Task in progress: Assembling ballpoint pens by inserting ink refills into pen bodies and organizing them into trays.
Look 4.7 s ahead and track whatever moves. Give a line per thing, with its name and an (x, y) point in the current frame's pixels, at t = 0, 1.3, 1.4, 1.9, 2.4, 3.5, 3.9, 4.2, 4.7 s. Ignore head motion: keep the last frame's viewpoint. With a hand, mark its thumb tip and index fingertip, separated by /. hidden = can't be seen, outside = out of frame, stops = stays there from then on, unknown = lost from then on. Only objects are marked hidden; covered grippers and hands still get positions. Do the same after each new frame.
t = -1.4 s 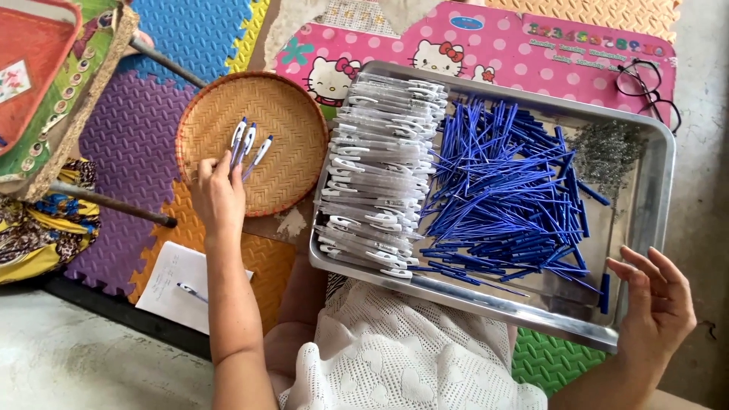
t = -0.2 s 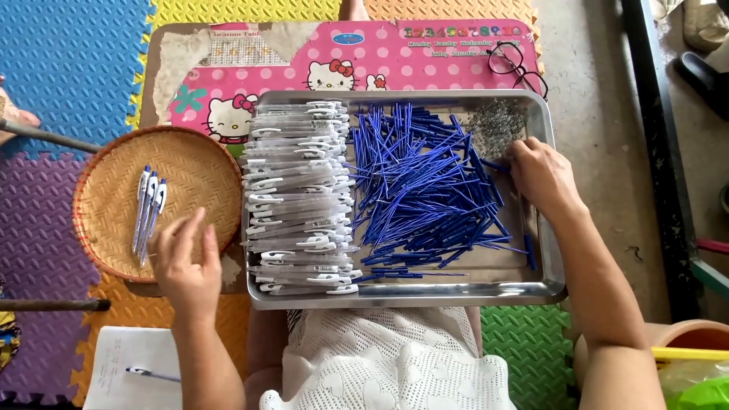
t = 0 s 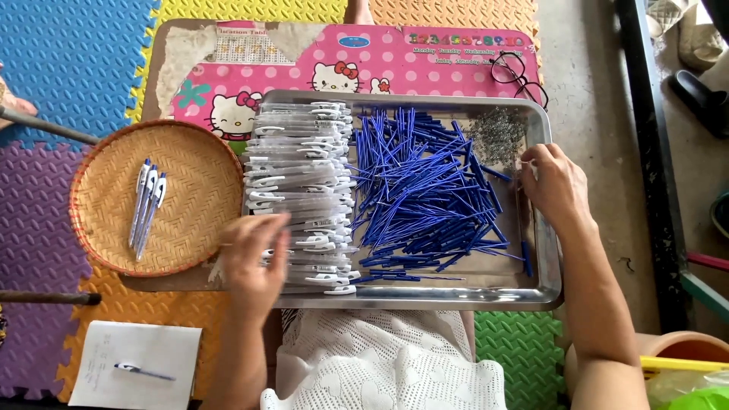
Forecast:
thin blue ink refill: hidden (440, 204) (462, 213) (436, 259) (448, 259) (438, 273) (433, 264) (430, 252) (415, 255)
small metal spring: hidden hidden hidden (383, 265) (389, 267) (412, 279) (402, 270) (395, 264) (384, 255)
clear pen barrel with white clip: hidden hidden hidden hidden hidden hidden hidden (302, 242) (325, 255)
left hand: (287, 233)/(290, 217) (368, 261)/(370, 254) (359, 258)/(363, 250) (370, 268)/(374, 261) (373, 274)/(377, 265) (401, 290)/(399, 281) (368, 269)/(372, 256) (311, 244)/(310, 232) (341, 263)/(337, 246)
right hand: (525, 168)/(524, 160) (430, 207)/(427, 206) (443, 216)/(438, 215) (455, 259)/(443, 258) (468, 262)/(455, 261) (454, 273)/(441, 272) (455, 255)/(447, 253) (456, 249)/(445, 246) (431, 262)/(423, 251)

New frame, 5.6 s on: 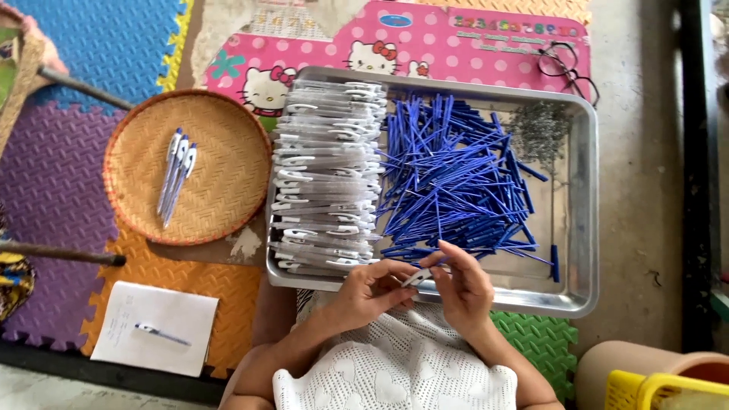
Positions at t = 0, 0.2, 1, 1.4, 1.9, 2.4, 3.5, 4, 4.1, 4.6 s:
clear pen barrel with white clip: (410, 281) (404, 274) (400, 266) (404, 267) (394, 245) (406, 242) (413, 258) (422, 260) stops
dark blue pen plunger tube: (555, 262) (555, 262) (548, 251) (546, 240) (456, 244) (457, 252) (477, 241) (473, 248) (464, 251) (463, 252)
left hand: (411, 296)/(420, 272) (406, 289)/(413, 267) (402, 281)/(410, 260) (405, 282)/(411, 260) (396, 258)/(402, 234) (409, 253)/(415, 230) (421, 268)/(421, 252) (424, 265)/(431, 258) (422, 264)/(431, 258) (430, 267)/(435, 257)
right hand: (435, 268)/(440, 242) (429, 275)/(414, 251) (548, 266)/(548, 230) (537, 246)/(537, 224) (451, 257)/(453, 231) (441, 258)/(441, 247) (496, 243)/(502, 235) (479, 248)/(491, 244) (470, 250)/(483, 246) (460, 252)/(444, 246)

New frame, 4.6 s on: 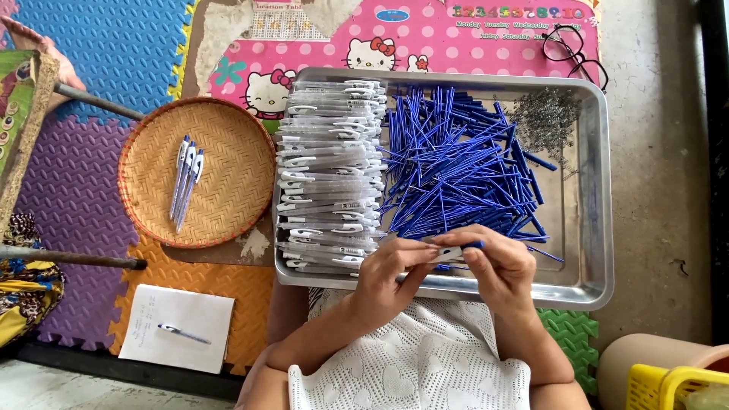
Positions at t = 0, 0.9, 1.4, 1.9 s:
dark blue pen plunger tube: (467, 246) (465, 234) stops
left hand: (436, 262)/(440, 252) (439, 289)/(448, 267) stops
right hand: (466, 246)/(449, 240) (469, 243)/(445, 226) (473, 225)/(462, 221) (468, 228)/(463, 223)

